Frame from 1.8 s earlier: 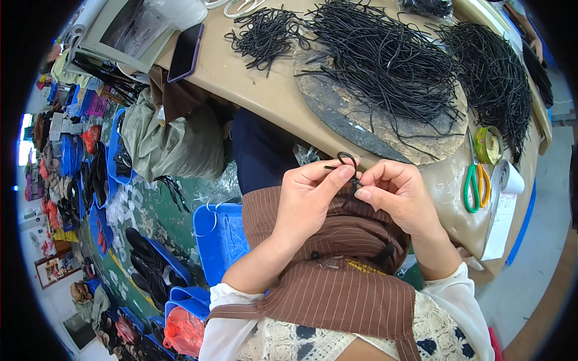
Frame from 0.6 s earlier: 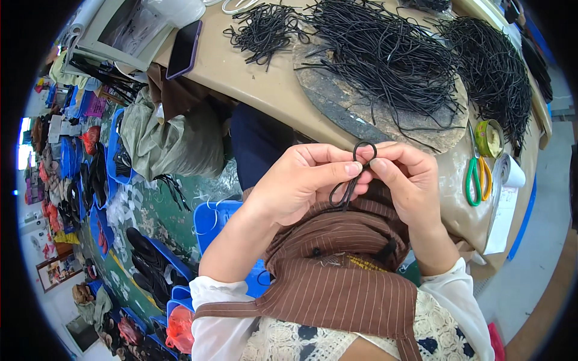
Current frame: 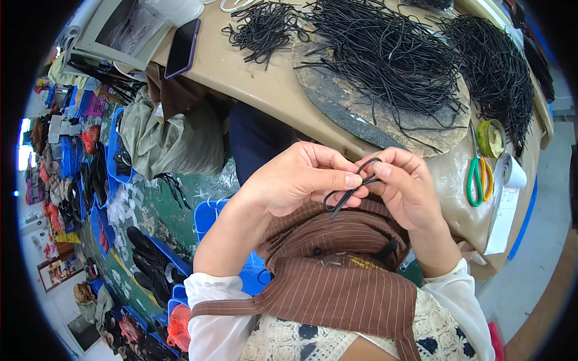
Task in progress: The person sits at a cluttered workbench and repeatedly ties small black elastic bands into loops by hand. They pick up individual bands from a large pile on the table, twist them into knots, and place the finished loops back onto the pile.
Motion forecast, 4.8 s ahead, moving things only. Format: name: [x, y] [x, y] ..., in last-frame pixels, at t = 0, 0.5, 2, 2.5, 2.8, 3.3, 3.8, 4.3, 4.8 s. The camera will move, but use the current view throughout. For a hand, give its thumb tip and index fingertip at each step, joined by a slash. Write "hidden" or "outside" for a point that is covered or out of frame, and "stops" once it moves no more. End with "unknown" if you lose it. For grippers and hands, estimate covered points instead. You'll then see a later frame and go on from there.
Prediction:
black elastic cord: [360, 182] [357, 163] hidden hidden hidden hidden hidden hidden hidden
black elastic cord: hidden hidden [381, 157] [357, 151] [354, 161] [317, 153] [349, 183] [351, 186] [358, 191]
left hand: [355, 174]/[360, 173] [335, 167]/[342, 157] [350, 153]/[364, 136] [352, 158]/[361, 155] [354, 168]/[361, 166] [309, 143]/[314, 134] [342, 177]/[351, 176] [350, 195]/[342, 156] [348, 196]/[326, 144]
right hand: [381, 165]/[371, 166] [396, 152]/[383, 149] [408, 164]/[401, 172] [376, 146]/[370, 144] [366, 154]/[364, 148] [345, 189]/[339, 169] [373, 182]/[367, 175] [387, 180]/[382, 173] [377, 205]/[370, 194]

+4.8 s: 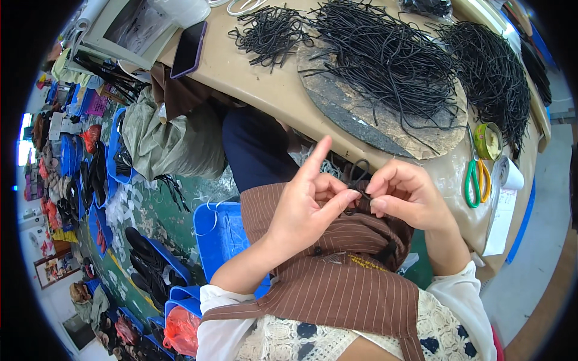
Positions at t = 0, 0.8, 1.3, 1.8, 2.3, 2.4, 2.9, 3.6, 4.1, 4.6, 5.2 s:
black elastic cord: [359, 190] [355, 178] [359, 186] [359, 177] [367, 182] [365, 180] [359, 180] [367, 174] [369, 173] [372, 182] [375, 193]
left hand: [350, 194]/[328, 144] [345, 175]/[354, 172] [349, 182]/[361, 180] [343, 165]/[350, 167] [341, 161]/[358, 155] [347, 165]/[362, 155] [350, 168]/[358, 166] [365, 174]/[371, 170] [353, 166]/[367, 167] [363, 177]/[369, 178] [365, 185]/[369, 192]
right hand: [378, 203]/[371, 192] [361, 188]/[370, 185] [356, 198]/[370, 176] [361, 189]/[370, 184] [373, 192]/[371, 187] [371, 193]/[369, 189] [369, 188]/[367, 191] [399, 138]/[383, 137] [392, 163]/[381, 160] [389, 175]/[382, 169] [389, 182]/[380, 180]

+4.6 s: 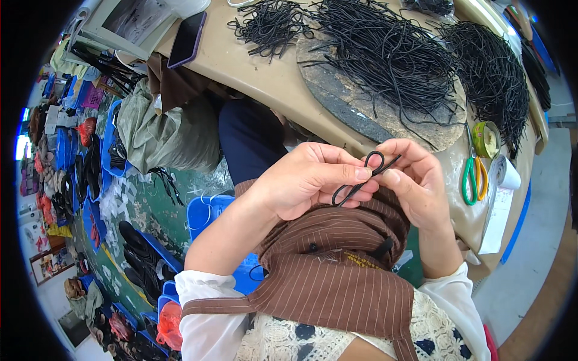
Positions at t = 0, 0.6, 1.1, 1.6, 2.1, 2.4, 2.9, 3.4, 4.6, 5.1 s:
black elastic cord: [371, 174] [374, 185] [366, 157] hidden hidden hidden hidden hidden hidden hidden
black elastic cord: hidden hidden hidden [399, 116] [402, 105] [408, 157] [357, 148] [328, 138] [352, 177] [348, 163]
left hand: [362, 168]/[368, 170] [364, 177]/[368, 184] [355, 145]/[359, 148] [343, 112]/[349, 96] [373, 133]/[392, 120] [370, 134]/[386, 122] [355, 143]/[363, 140] [321, 126]/[331, 123] [350, 181]/[334, 133] [345, 165]/[350, 161]
right hand: [389, 167]/[382, 161] [389, 174]/[379, 172] [394, 151]/[385, 142] [405, 93]/[410, 92] [411, 106]/[412, 105] [432, 169]/[422, 167] [372, 127]/[369, 124] [332, 178]/[333, 148] [373, 188]/[370, 179] [352, 186]/[355, 177]

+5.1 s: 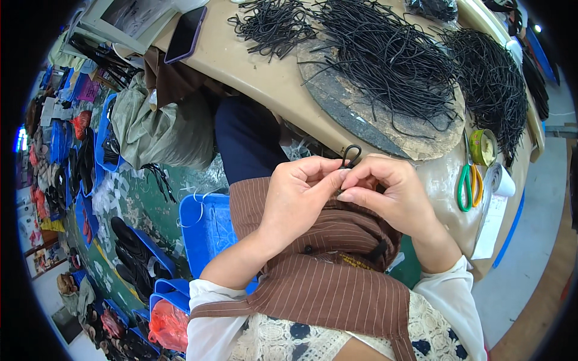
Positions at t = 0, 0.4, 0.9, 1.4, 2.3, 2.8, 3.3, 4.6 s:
black elastic cord: [346, 169] [351, 171] [358, 172] [360, 167] [369, 201] [369, 164] [370, 177] [358, 162]
left hand: [343, 170]/[347, 166] [343, 165]/[353, 171] [344, 167]/[357, 172] [339, 149]/[349, 152] [358, 200]/[362, 204] [369, 167]/[370, 173] [364, 174]/[365, 183] [348, 160]/[352, 161]
right hand: [349, 191]/[352, 183] [357, 186]/[369, 184] [356, 188]/[376, 171] [367, 173]/[368, 168] [377, 185]/[373, 180] [381, 160]/[377, 153] [393, 162]/[381, 166] [367, 164]/[380, 146]

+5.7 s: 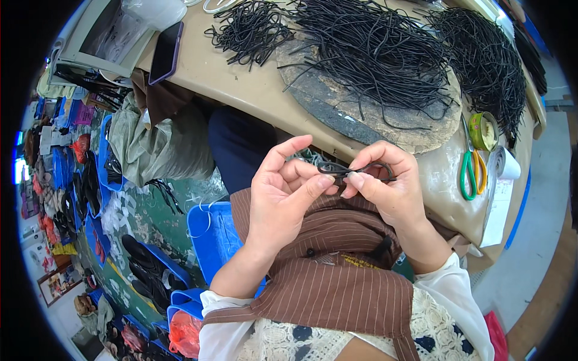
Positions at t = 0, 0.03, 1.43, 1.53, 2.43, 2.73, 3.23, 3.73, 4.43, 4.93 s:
black elastic cord: hidden hidden [359, 146] [355, 134] [346, 152] [322, 142] [347, 172] [370, 189] [337, 165] [339, 169]
left hand: [325, 176]/[312, 144] [324, 177]/[310, 145] [342, 150]/[351, 135] [344, 154]/[352, 145] [345, 158]/[354, 155] [317, 134]/[325, 130] [340, 168]/[352, 168] [359, 210]/[343, 144] [335, 169]/[340, 156] [327, 162]/[340, 164]
right hand: [354, 178]/[355, 168] [354, 179]/[355, 169] [389, 164]/[376, 163] [366, 151]/[356, 149] [353, 143]/[348, 141] [335, 165]/[325, 147] [366, 168]/[358, 162] [375, 157]/[371, 148] [352, 189]/[345, 174] [347, 180]/[356, 178]

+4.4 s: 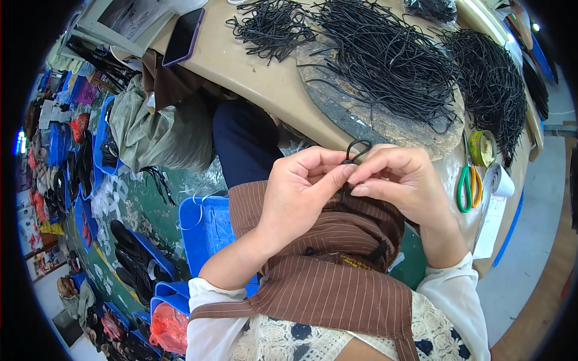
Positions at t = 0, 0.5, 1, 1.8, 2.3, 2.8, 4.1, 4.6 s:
black elastic cord: [349, 164] [348, 169] [355, 167] [351, 161] [360, 198] [364, 176] [373, 199] [369, 169]
left hand: [347, 168]/[351, 156] [338, 161]/[349, 165] [342, 160]/[355, 164] [327, 141]/[336, 146] [339, 173]/[350, 190] [360, 171]/[366, 173] [365, 198]/[369, 197] [341, 170]/[347, 160]
right hand: [362, 188]/[356, 173] [356, 180]/[364, 179] [352, 177]/[368, 161] [362, 168]/[351, 162] [378, 185]/[374, 180] [407, 135]/[385, 133] [397, 186]/[391, 184] [398, 160]/[393, 158]

